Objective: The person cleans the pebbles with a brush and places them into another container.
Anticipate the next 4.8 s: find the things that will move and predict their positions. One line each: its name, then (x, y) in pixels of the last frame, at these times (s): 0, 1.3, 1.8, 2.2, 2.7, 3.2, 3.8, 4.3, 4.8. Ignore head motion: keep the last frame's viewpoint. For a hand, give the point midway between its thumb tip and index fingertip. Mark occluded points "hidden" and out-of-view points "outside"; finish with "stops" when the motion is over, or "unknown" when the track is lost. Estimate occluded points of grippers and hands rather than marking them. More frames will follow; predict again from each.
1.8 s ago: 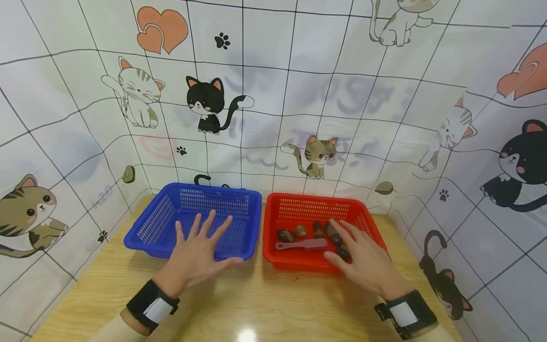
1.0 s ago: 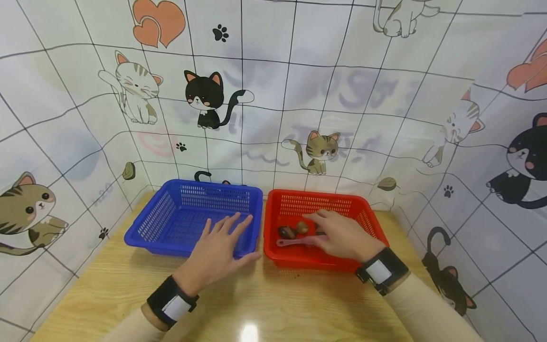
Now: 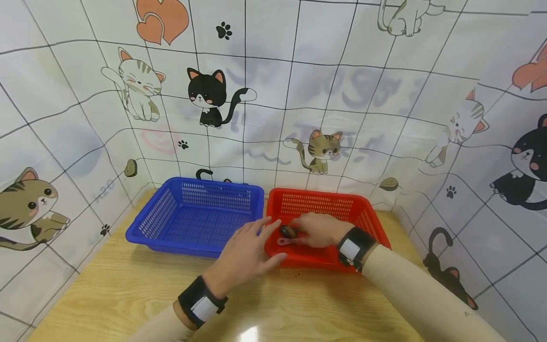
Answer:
small pink scrub brush: (296, 240) hidden hidden hidden (318, 245) (323, 238) (338, 244) (346, 220) (360, 208)
left hand: (286, 238) (299, 238) (294, 237) (292, 233) (294, 227) (292, 225) (298, 221) (303, 221) (308, 225)

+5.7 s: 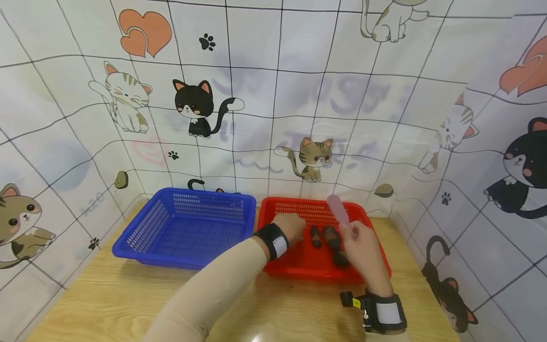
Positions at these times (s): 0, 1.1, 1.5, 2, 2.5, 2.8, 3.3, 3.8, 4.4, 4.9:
small pink scrub brush: (344, 220) (346, 220) (348, 219) (347, 217) (342, 218) (336, 219) (329, 220) (320, 221) (305, 226) (305, 228)
left hand: (302, 238) (301, 242) (300, 241) (302, 236) (302, 232) (300, 227) (299, 219) (291, 217) (288, 216) (293, 219)
right hand: (344, 230) (346, 229) (347, 229) (347, 227) (342, 225) (336, 226) (328, 221) (318, 222) (304, 225) (304, 225)

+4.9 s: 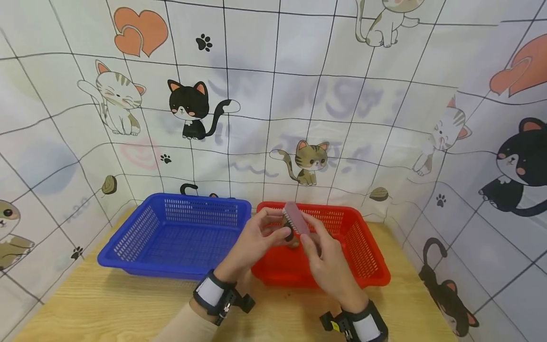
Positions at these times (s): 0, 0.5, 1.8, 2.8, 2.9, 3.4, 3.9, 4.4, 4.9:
dark brown pebble: (288, 228) (287, 227) (284, 224) stops
left hand: (291, 222) (290, 221) (288, 215) stops

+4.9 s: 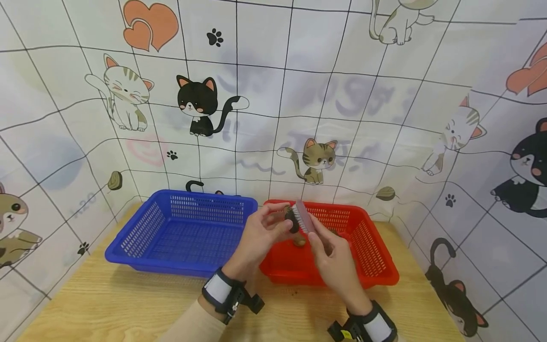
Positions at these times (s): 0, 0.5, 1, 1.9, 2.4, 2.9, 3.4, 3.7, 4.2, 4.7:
small pink scrub brush: (309, 228) (308, 228) (309, 227) (305, 236) (309, 232) (307, 224) (303, 230) (310, 222) (324, 217) (318, 226)
right hand: (311, 225) (311, 226) (310, 224) (307, 231) (310, 228) (308, 221) (304, 225) (310, 217) (326, 215) (320, 224)

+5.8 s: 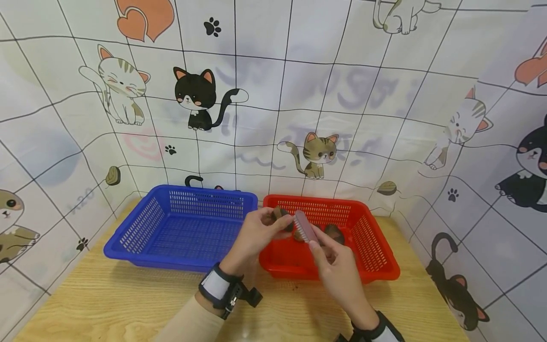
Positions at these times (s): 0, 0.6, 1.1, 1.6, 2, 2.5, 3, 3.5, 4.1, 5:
small pink scrub brush: (311, 237) (312, 238) (314, 235) (313, 232) (314, 230) (315, 227) (309, 228) stops
dark brown pebble: (283, 219) (281, 224) (288, 224) (293, 224) (295, 221) (291, 218) stops
right hand: (312, 234) (314, 234) (315, 232) (314, 228) (316, 227) (317, 224) (310, 224) stops

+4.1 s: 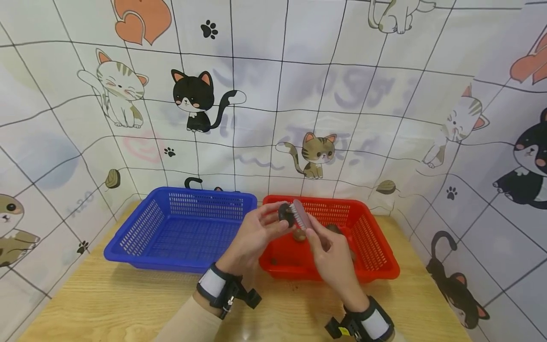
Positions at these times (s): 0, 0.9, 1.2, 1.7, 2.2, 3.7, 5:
small pink scrub brush: (306, 226) (305, 225) (308, 227) (307, 223) (302, 227) (293, 227) (292, 227)
dark brown pebble: (287, 216) (288, 219) (285, 214) (289, 220) (288, 221) (276, 214) (278, 215)
right hand: (308, 223) (307, 222) (310, 224) (310, 220) (304, 223) (294, 220) (296, 219)

